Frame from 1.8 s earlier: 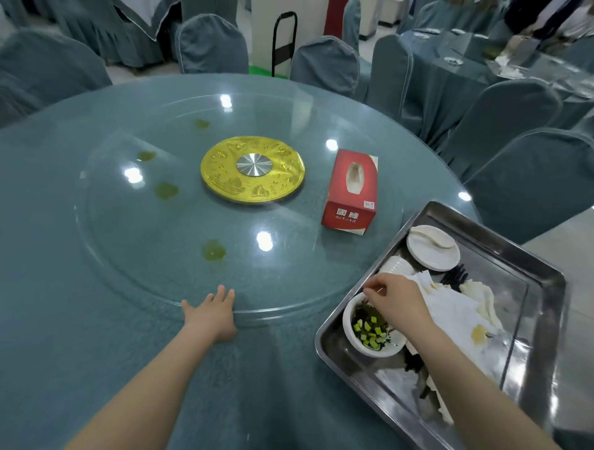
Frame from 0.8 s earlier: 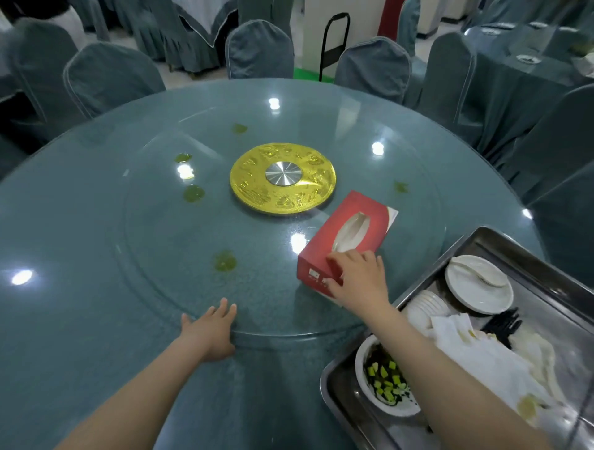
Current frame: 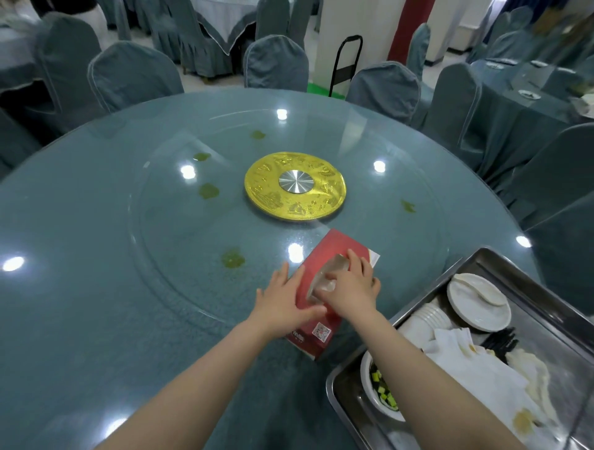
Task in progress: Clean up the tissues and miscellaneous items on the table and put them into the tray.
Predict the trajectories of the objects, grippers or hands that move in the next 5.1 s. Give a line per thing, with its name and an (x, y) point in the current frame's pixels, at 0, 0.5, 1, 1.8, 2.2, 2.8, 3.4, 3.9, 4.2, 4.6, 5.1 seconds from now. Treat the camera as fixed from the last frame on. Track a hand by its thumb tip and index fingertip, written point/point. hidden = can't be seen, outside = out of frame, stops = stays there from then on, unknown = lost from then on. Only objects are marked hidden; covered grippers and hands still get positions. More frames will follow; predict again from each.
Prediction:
red tissue box: (328, 291) (331, 291) (335, 290) (335, 290) (342, 287) stops
white tissue: hidden hidden (343, 274) (406, 281) (350, 284) (323, 297) (272, 283) (265, 265) (253, 248) (229, 260) (239, 291)
left hand: (323, 307)/(301, 264) (327, 328)/(301, 267) (334, 326)/(304, 267) (337, 327)/(307, 268) (341, 281)/(338, 268) (304, 287)/(308, 279) (212, 290)/(204, 275) (204, 295)/(181, 253) (206, 297)/(183, 253) (206, 300)/(183, 254) (197, 294)/(189, 255)
right hand: (314, 290)/(323, 277) (314, 301)/(329, 277) (368, 263)/(364, 265) (454, 284)/(438, 268) (383, 259)/(377, 248) (346, 284)/(350, 286) (287, 279)/(275, 275) (248, 278)/(264, 259) (232, 259)/(249, 244) (222, 278)/(221, 259) (243, 304)/(238, 287)

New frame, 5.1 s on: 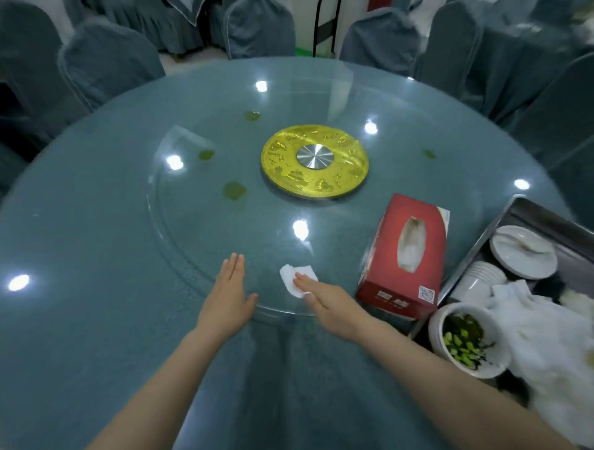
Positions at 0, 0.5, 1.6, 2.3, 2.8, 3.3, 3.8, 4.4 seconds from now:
red tissue box: (407, 255) (407, 255) (433, 237) (433, 236) (428, 238) (430, 227) stops
white tissue: (298, 279) (540, 316) hidden hidden hidden hidden hidden hidden
white tissue: hidden hidden hidden hidden (486, 207) (448, 250) (366, 254) (323, 284)
left hand: (254, 290)/(237, 251) (349, 279)/(340, 237) (411, 285)/(417, 250) (411, 285)/(417, 251) (412, 286)/(417, 251) (420, 245)/(396, 226) (298, 291)/(296, 282) (239, 315)/(241, 309)
right hand: (307, 292)/(295, 276) (569, 308)/(553, 287) (422, 232)/(427, 226) (424, 226)/(421, 227) (507, 199)/(506, 197) (481, 231)/(480, 227) (379, 269)/(375, 250) (323, 313)/(306, 288)

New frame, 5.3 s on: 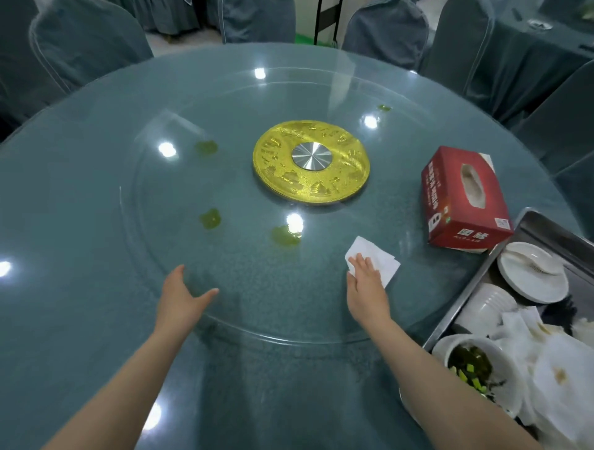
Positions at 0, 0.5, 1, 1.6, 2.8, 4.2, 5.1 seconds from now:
white tissue: (372, 261) (354, 225) (308, 239) (343, 262) (336, 258) (365, 261) (382, 253)
left hand: (216, 290)/(180, 267) (248, 292)/(193, 250) (260, 296)/(202, 255) (280, 307)/(240, 274) (268, 303)/(212, 258) (247, 281)/(210, 235) (262, 296)/(245, 257)
right hand: (352, 271)/(350, 256) (331, 234)/(334, 222) (294, 255)/(289, 242) (339, 277)/(333, 261) (332, 273)/(326, 248) (368, 286)/(353, 255) (383, 278)/(371, 246)

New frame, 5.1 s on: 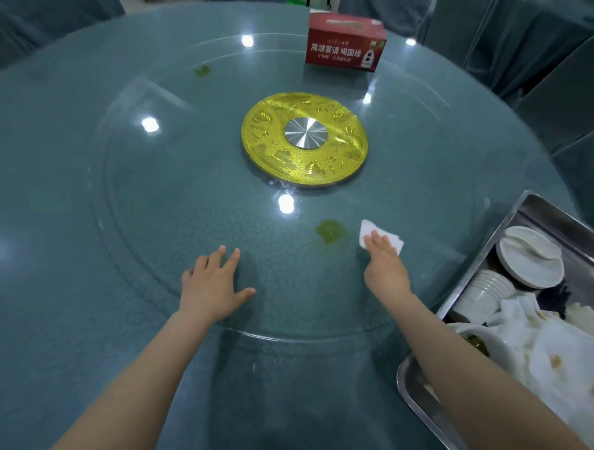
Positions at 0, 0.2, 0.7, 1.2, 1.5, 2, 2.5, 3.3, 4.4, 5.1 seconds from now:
white tissue: (381, 238) (362, 240) (390, 230) (353, 209) (341, 255) (487, 276) (557, 365) stops
left hand: (255, 285)/(235, 244) (263, 292)/(247, 251) (242, 273)/(228, 240) (255, 300)/(225, 245) (253, 299)/(226, 247) (306, 326)/(283, 267) (325, 341)/(295, 292) (240, 377)/(232, 343) (219, 369)/(212, 335) (216, 372)/(207, 341)
right hand: (381, 264)/(369, 231) (360, 266)/(351, 233) (392, 256)/(383, 228) (358, 228)/(342, 208) (359, 278)/(333, 252) (519, 326)/(491, 285) (462, 332)/(447, 303) (337, 340)/(328, 304) (327, 344)/(320, 306) (319, 329)/(332, 293)

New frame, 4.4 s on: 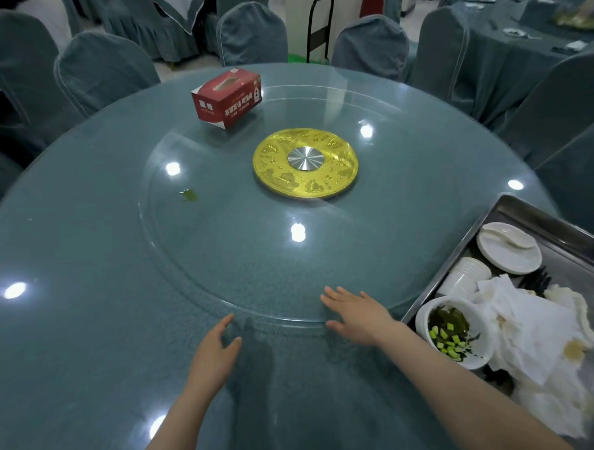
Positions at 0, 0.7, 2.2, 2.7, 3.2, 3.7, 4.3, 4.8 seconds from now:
red tissue box: (227, 97) (227, 97) (227, 97) (227, 97) (227, 97) (227, 236) (225, 237) (221, 235)
left hand: (238, 339)/(232, 314) (236, 343)/(228, 320) (247, 342)/(234, 311) (281, 336)/(270, 299) (241, 264)/(190, 240) (252, 246)/(185, 234) (253, 244)/(189, 233) (248, 244)/(183, 230)
right hand: (328, 321)/(321, 293) (320, 310)/(331, 282) (348, 315)/(358, 285) (335, 314)/(331, 285) (310, 310)/(310, 277) (315, 263)/(315, 246) (240, 232)/(221, 226) (228, 231)/(224, 227)

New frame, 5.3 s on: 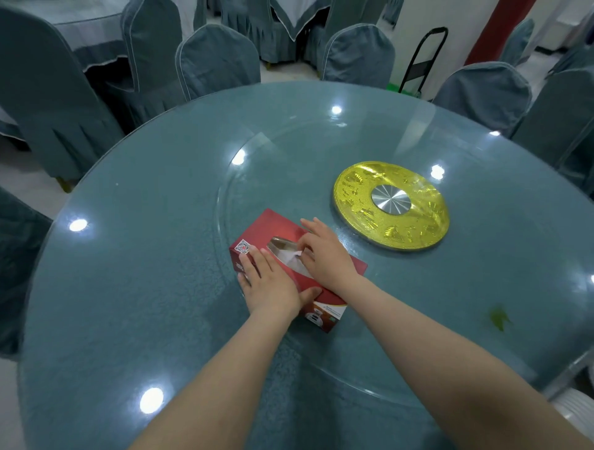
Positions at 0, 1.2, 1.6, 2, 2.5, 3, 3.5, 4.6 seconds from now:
red tissue box: (296, 268) (288, 261) (287, 260) (283, 258) (283, 252) (278, 238) stops
bunch of white tissues: hidden (347, 258) (346, 257) (314, 251) (400, 324) (403, 357) (392, 353) (468, 360)
left hand: (318, 285)/(257, 246) (312, 278)/(252, 239) (310, 278)/(251, 238) (306, 276)/(251, 235) (290, 270)/(277, 226) (376, 344)/(371, 345) (333, 335)/(342, 331) (352, 354)/(352, 342)
right hand: (300, 252)/(297, 252) (291, 249)/(291, 243) (293, 246)/(292, 242) (329, 227)/(330, 234) (411, 294)/(420, 306) (414, 316)/(414, 320) (443, 339)/(459, 349) (478, 348)/(481, 354)

